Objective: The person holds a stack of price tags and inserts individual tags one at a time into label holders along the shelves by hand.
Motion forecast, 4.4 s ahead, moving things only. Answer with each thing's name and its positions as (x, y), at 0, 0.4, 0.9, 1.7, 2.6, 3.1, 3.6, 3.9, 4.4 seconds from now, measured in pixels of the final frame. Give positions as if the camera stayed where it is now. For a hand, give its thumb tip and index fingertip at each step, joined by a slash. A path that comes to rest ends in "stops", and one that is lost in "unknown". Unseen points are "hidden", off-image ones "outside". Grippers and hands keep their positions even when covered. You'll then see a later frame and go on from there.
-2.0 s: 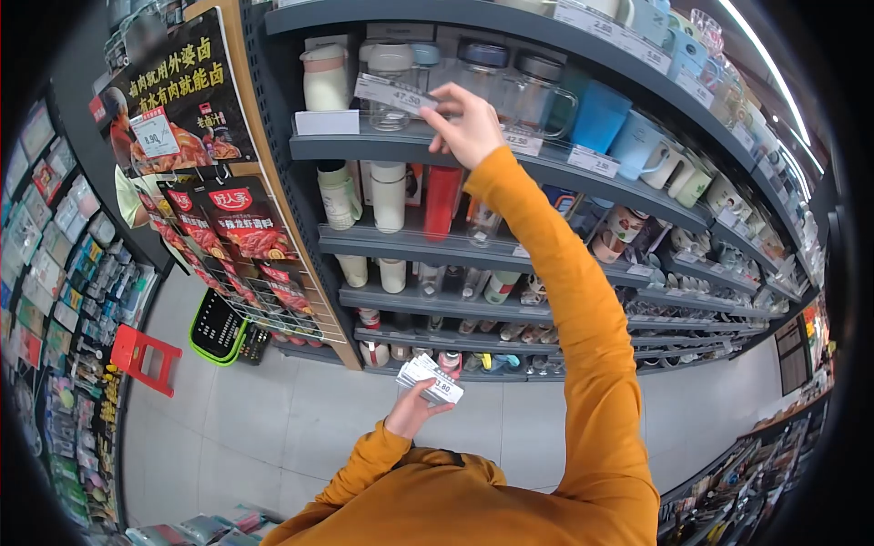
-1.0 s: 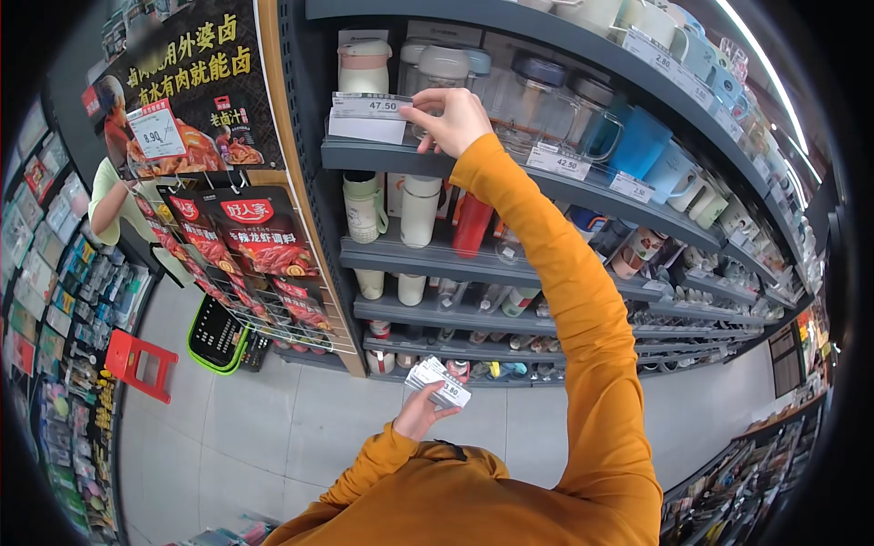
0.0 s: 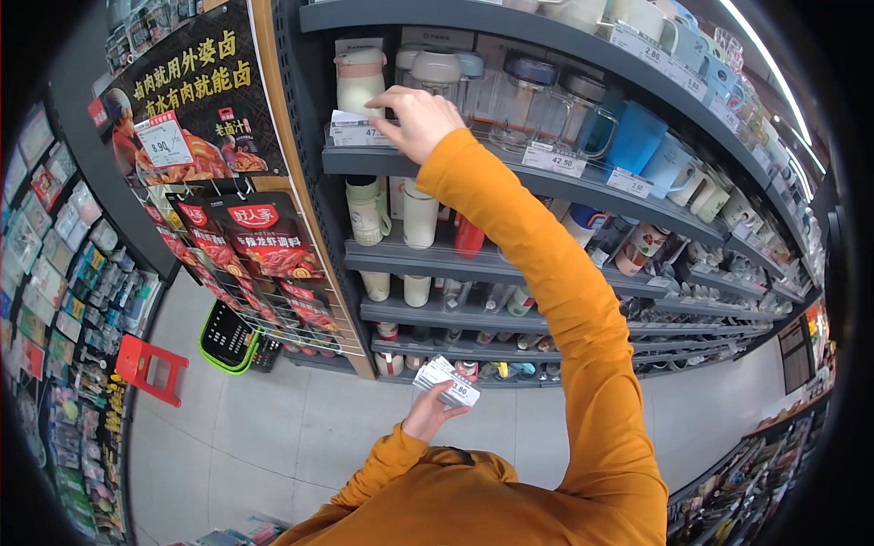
stack of white price tags: (445, 382) (441, 383) (469, 349) (455, 369) (428, 352) (450, 342) (450, 346) (454, 350) (446, 411)
33.80 price tag: hidden hidden (490, 344) (461, 270) (425, 252) stops
38.50 price tag: hidden hidden hidden (493, 382) (455, 360) (509, 334) (516, 339) (519, 344) (517, 366)
left hand: (450, 383)/(462, 372) (446, 384)/(459, 371) (490, 347)/(491, 335) (463, 369)/(469, 351) (436, 348)/(434, 335) (466, 340)/(466, 328) (465, 346)/(469, 331) (469, 352)/(472, 336) (452, 410)/(457, 401)
right hand: (378, 116)/(377, 104) (367, 131)/(364, 112) (521, 359)/(529, 345) (490, 286)/(493, 279) (451, 257)/(445, 244) (497, 343)/(494, 321) (497, 353)/(499, 320) (502, 360)/(501, 331) (517, 379)/(518, 374)

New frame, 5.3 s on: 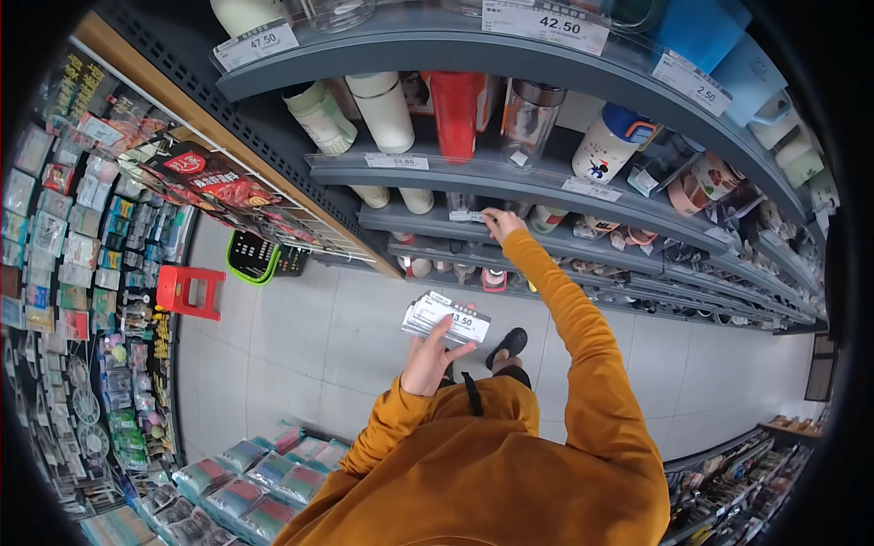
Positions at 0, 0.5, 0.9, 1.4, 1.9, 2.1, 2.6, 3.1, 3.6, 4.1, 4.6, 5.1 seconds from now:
stack of white price tags: (445, 321) (442, 315) (436, 302) (425, 300) (414, 303) (425, 307) (566, 375) (668, 502) (706, 497) (757, 465) (780, 444) (800, 416)
38.50 price tag: (467, 216) (464, 221) (454, 231) (454, 231) (454, 231) hidden hidden hidden hidden hidden hidden hidden
13.50 price tag: (452, 319) (449, 315) (445, 300) (458, 298) (446, 302) (461, 308) (592, 381) (670, 506) (703, 501) (756, 467) (781, 444) hidden
left hand: (449, 318)/(456, 304) (445, 315)/(454, 300) (439, 298)/(450, 283) (444, 300)/(457, 287) (428, 309)/(446, 294) (439, 312)/(459, 298) (578, 383)/(590, 372) (673, 509)/(676, 499) (707, 503)/(706, 498) (760, 469)/(756, 466) (783, 444)/(781, 441) (801, 416)/(800, 416)
right hand: (484, 218)/(483, 215) (479, 221)/(478, 214) (478, 233)/(475, 220) (490, 325)/(500, 335) (478, 327)/(488, 336) (493, 333)/(500, 342) (609, 411)/(609, 414) (666, 520)/(660, 521) (697, 512)/(693, 514) (753, 475)/(749, 478) (780, 448)/(778, 448) unknown

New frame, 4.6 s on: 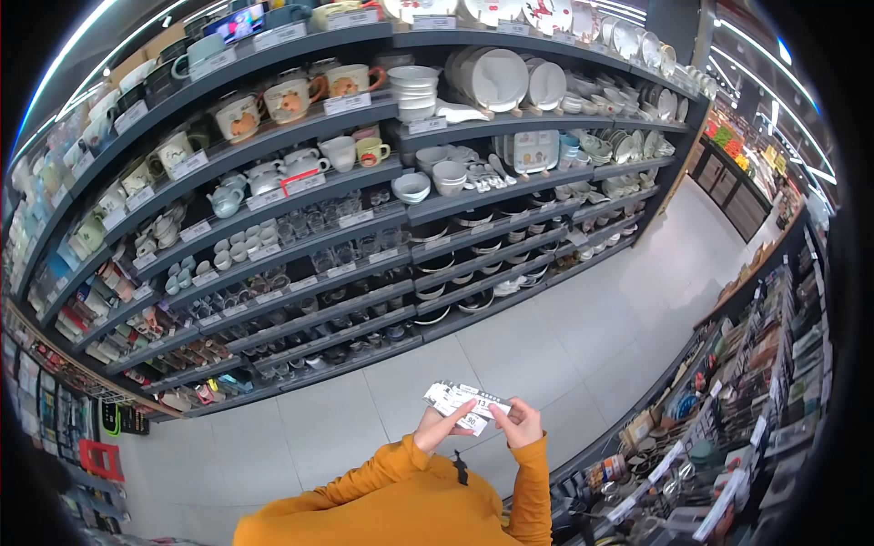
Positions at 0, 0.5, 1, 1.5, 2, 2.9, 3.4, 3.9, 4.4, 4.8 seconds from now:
stack of white price tags: (457, 407) (593, 302) (678, 268) (697, 240) (687, 201) (696, 185) (695, 182) stops
13.50 price tag: (479, 401) (646, 269) (705, 216) (710, 196) (690, 191) (672, 155) stops
14.90 price tag: hidden (598, 306) (681, 272) (700, 243) (690, 204) (697, 186) (697, 182) stops
left hand: (471, 402)/(473, 397) (598, 299)/(600, 300) (683, 266)/(684, 271) (700, 237)/(699, 241) (688, 198)/(688, 201) (696, 184)/(694, 185) (695, 180)/(693, 180) stops
right hand: (491, 409)/(494, 411) (660, 274)/(657, 275) (715, 216)/(712, 216) (720, 195)/(717, 196) (698, 191)/(697, 189) (678, 153)/(676, 153) (671, 154)/(669, 153) (672, 156)/(671, 156) (674, 156)/(673, 153) (683, 159)/(683, 159)

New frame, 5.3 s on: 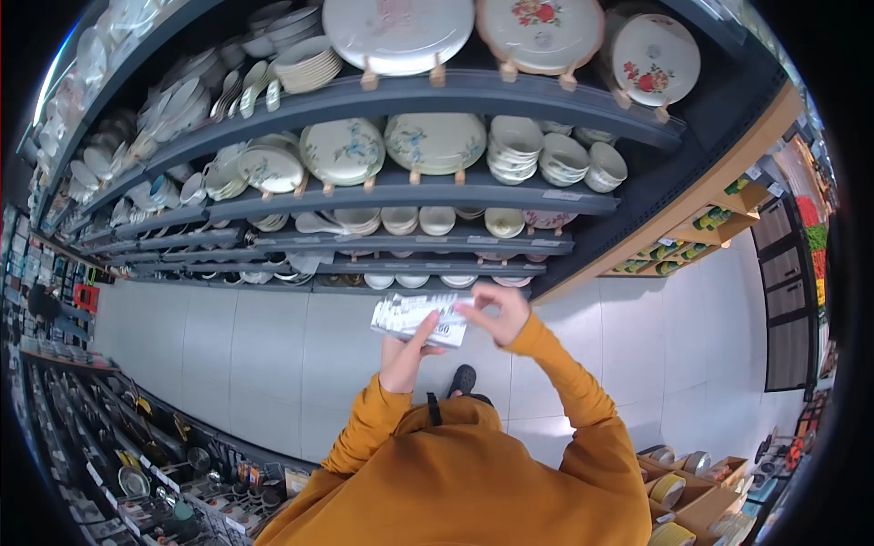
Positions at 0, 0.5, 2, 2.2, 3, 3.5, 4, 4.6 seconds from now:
stack of white price tags: (415, 321) (247, 374) (206, 385) (245, 385) (412, 367) (418, 331) (404, 302) (394, 315)
14.90 price tag: (434, 308) (241, 347) (208, 320) (331, 232) (545, 67) (546, 76) (539, 89) (539, 89)
24.50 price tag: hidden (254, 378) (211, 386) (252, 385) (425, 359) (433, 318) (428, 282) (417, 290)
left hand: (433, 317)/(435, 308) (246, 377)/(259, 356) (205, 385)/(213, 374) (246, 383)/(252, 378) (418, 357)/(422, 357) (425, 322)/(427, 318) (418, 293)/(419, 277) (409, 301)/(413, 282)
right hand: (462, 312)/(474, 314) (263, 349)/(283, 359) (225, 338)/(234, 332) (353, 255)/(367, 236) (569, 71)/(564, 64) (572, 80)/(566, 71) (476, 262)/(471, 255) (461, 289)/(449, 271)

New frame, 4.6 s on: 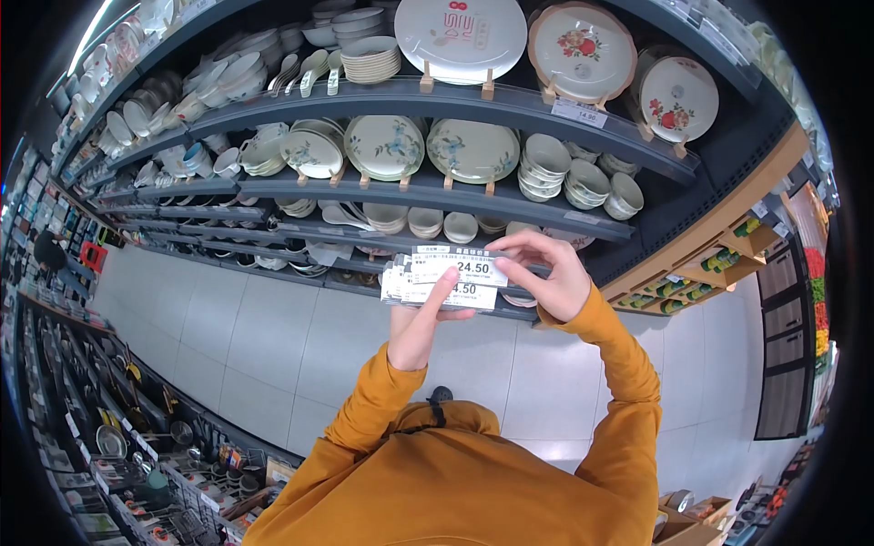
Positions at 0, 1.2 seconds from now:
stack of white price tags: (434, 287) (404, 286)
24.50 price tag: (460, 265) (430, 262)
left hand: (452, 274)/(454, 260) (422, 271)/(424, 258)
right hand: (502, 265)/(492, 250) (461, 280)/(452, 247)

